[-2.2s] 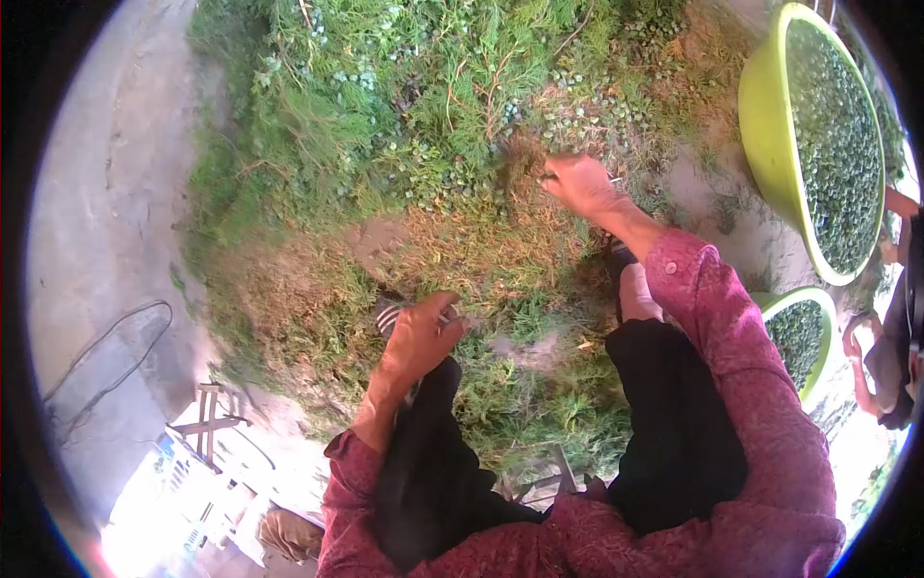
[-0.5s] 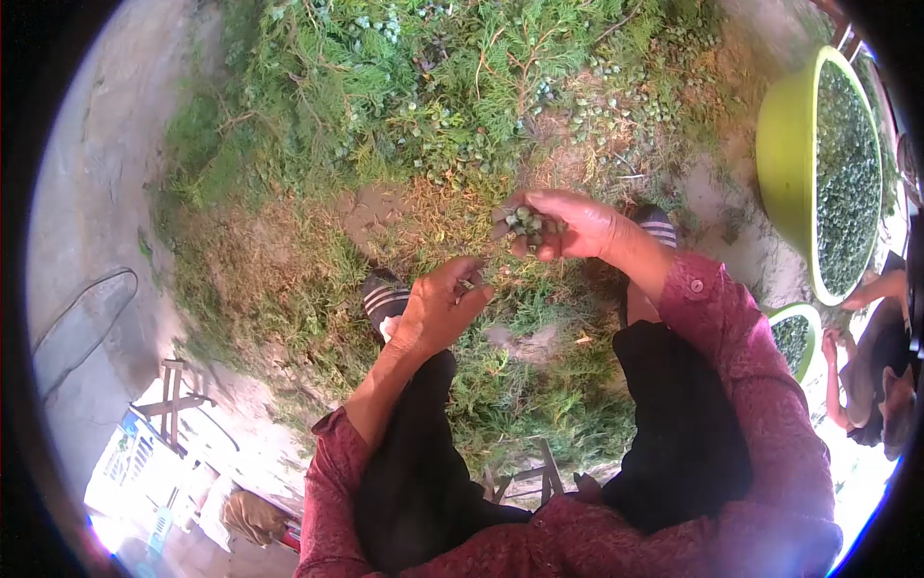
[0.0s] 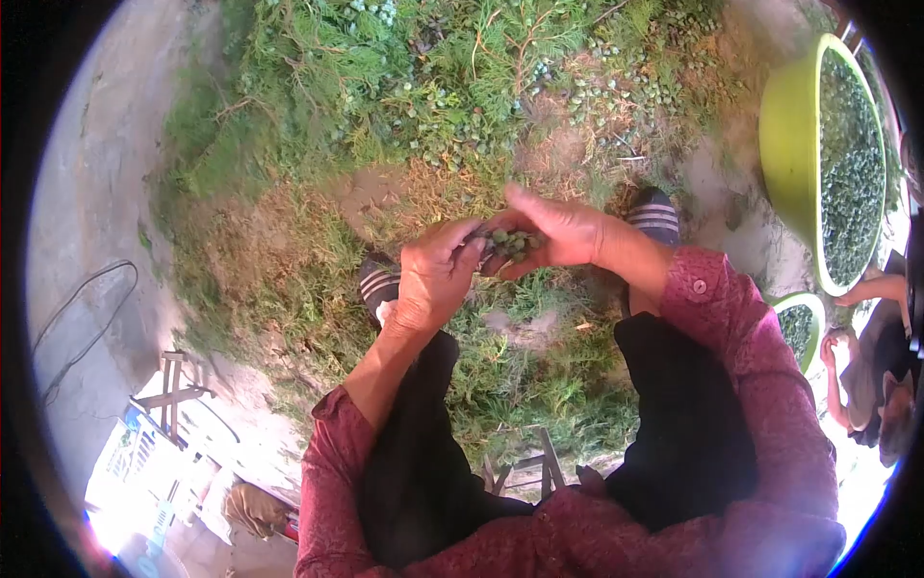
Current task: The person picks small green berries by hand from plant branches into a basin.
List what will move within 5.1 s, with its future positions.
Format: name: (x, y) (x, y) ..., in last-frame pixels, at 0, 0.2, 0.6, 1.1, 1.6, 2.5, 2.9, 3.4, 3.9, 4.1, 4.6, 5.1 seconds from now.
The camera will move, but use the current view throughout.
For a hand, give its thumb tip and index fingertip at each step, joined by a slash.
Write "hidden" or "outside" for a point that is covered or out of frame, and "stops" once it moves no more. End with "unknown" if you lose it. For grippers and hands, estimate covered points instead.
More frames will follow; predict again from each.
handful of small green berries: (504, 244) (542, 261) hidden hidden hidden hidden hidden hidden hidden hidden hidden hidden
left hand: (477, 243)/(471, 213) (479, 255)/(476, 251) (489, 282)/(485, 270) (491, 287)/(487, 263) (507, 289)/(503, 271) (504, 291)/(500, 273) (509, 296)/(502, 280) (511, 286)/(509, 268) (524, 283)/(515, 268) stops
right hand: (509, 183)/(478, 232) (527, 241)/(515, 249) (791, 343)/(783, 342) (706, 148)/(712, 139) (681, 132)/(683, 128) (611, 186)/(611, 180) (634, 148)/(631, 143) (618, 169)/(621, 177) (631, 150)/(632, 148) (627, 153)/(631, 149) (635, 177)/(637, 177) (630, 161)/(633, 154)

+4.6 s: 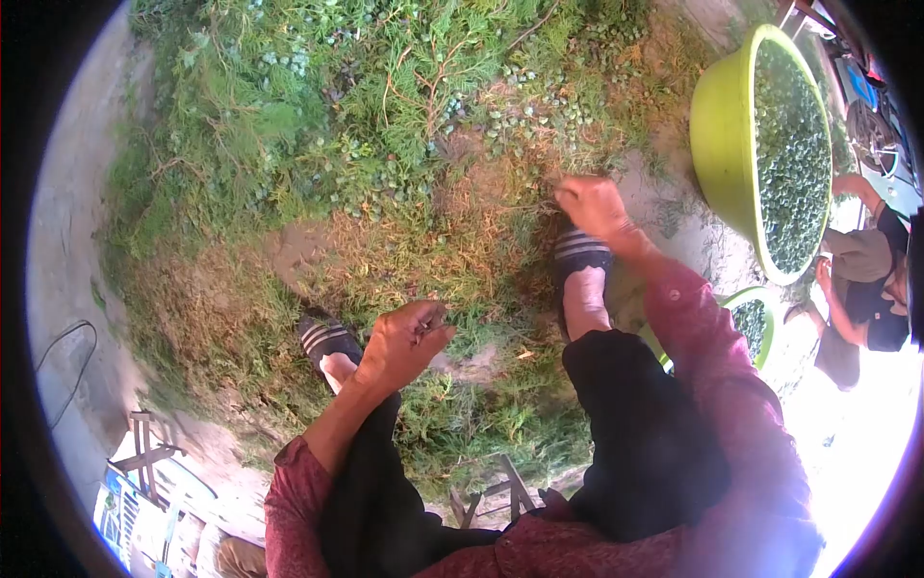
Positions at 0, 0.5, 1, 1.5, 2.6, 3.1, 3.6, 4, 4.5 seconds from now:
left hand: (447, 335)/(439, 321) (448, 335)/(440, 317) (443, 330)/(434, 316) (459, 305)/(446, 288) (460, 341)/(464, 341) (436, 336)/(439, 335) (451, 361)/(450, 325) (433, 316)/(420, 285) (432, 293)/(425, 254)
right hand: (558, 205)/(561, 204) (551, 190)/(554, 182) (564, 207)/(564, 205) (496, 257)/(490, 256) (470, 262)/(466, 263) (429, 328)/(442, 315) (449, 247)/(438, 235) (445, 318)/(444, 299) (457, 240)/(459, 237)

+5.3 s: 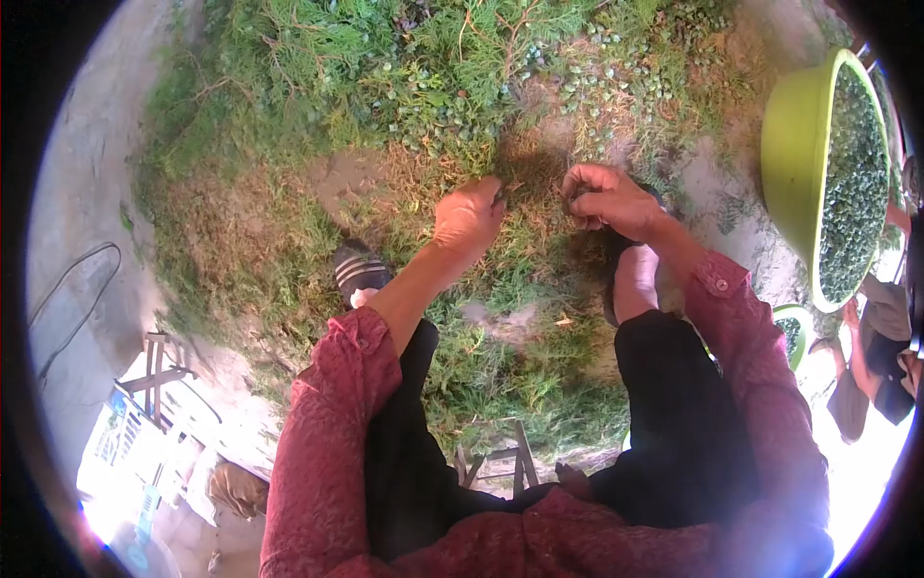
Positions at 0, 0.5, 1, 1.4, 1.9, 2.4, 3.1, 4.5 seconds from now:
handful of small green berries: (585, 211) (559, 222) (576, 228) (573, 229) (556, 222) (546, 223) (549, 216) (531, 244)
left hand: (498, 205)/(496, 187) (548, 232)/(547, 202) (478, 183)/(473, 173) (466, 191)/(454, 172) (455, 206)/(445, 187) (447, 198)/(431, 179) (438, 221)/(429, 211) (431, 216)/(426, 204)
right hand: (573, 202)/(567, 200) (555, 189)/(542, 200) (560, 204)/(554, 221) (557, 204)/(552, 221) (537, 198)/(537, 211) (529, 201)/(531, 216) (533, 192)/(531, 207) (513, 221)/(515, 239)

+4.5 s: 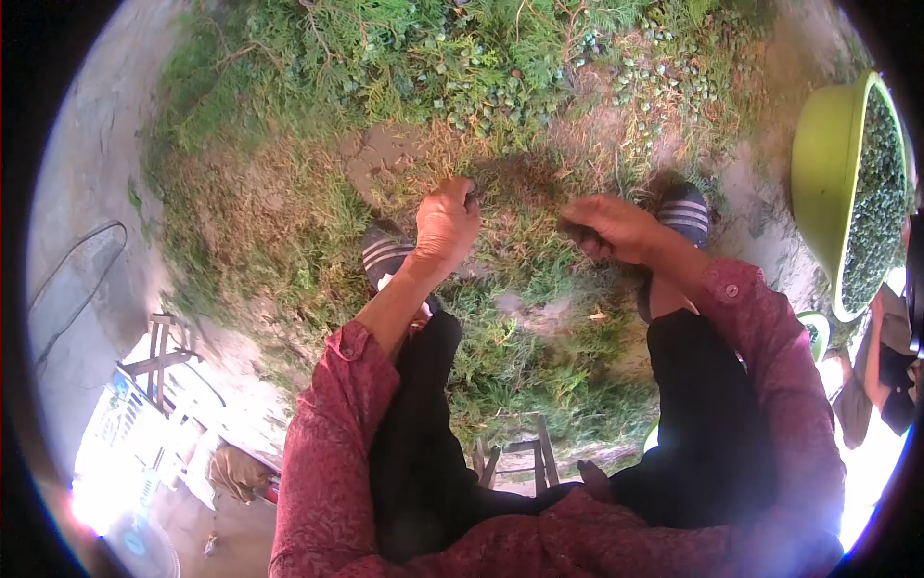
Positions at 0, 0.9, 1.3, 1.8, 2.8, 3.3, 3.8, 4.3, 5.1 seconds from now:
handful of small green berries: (582, 234) (583, 243) (587, 227) (619, 224) (645, 221) (626, 227) (644, 233) (637, 234) (640, 222)
left hand: (474, 199)/(469, 186) (463, 178)/(459, 166) (569, 250)/(569, 221) (530, 320)/(548, 266) (565, 195)/(564, 180) (609, 229)/(603, 198) (495, 331)/(526, 298) (552, 205)/(569, 147) (594, 155)/(589, 140)
right hand: (565, 210)/(565, 228) (571, 218)/(569, 237) (573, 199)/(563, 213) (610, 200)/(607, 215) (640, 192)/(632, 208) (624, 200)/(614, 211) (630, 206)/(625, 213) (625, 208)/(620, 216) (632, 190)/(623, 209)

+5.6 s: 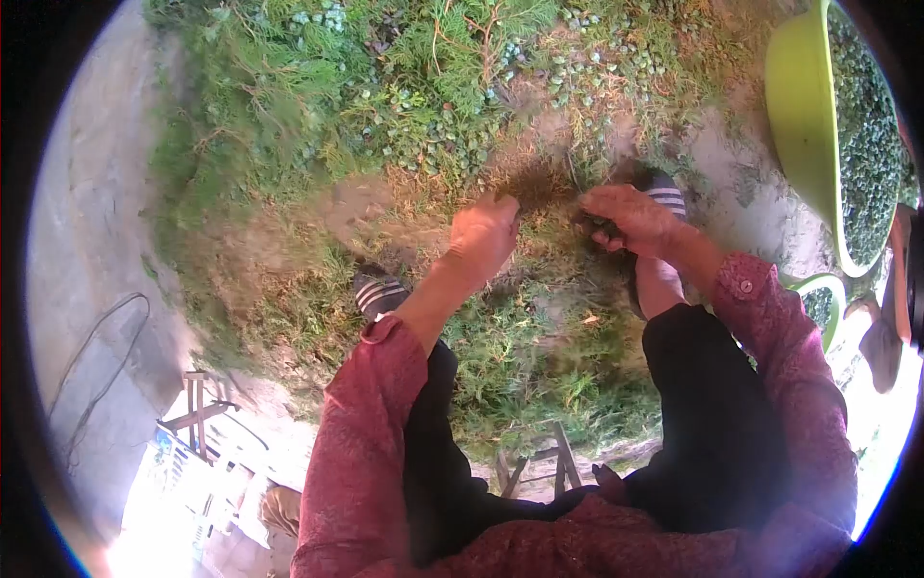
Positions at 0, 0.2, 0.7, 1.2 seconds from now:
handful of small green berries: (601, 225) (599, 225) (590, 248) (584, 231)
left hand: (512, 220)/(510, 213) (515, 223)/(509, 211) (494, 196)/(483, 179) (506, 210)/(498, 198)
right hand: (584, 198)/(580, 218) (581, 196)/(576, 215) (567, 228)/(570, 241) (567, 212)/(559, 226)

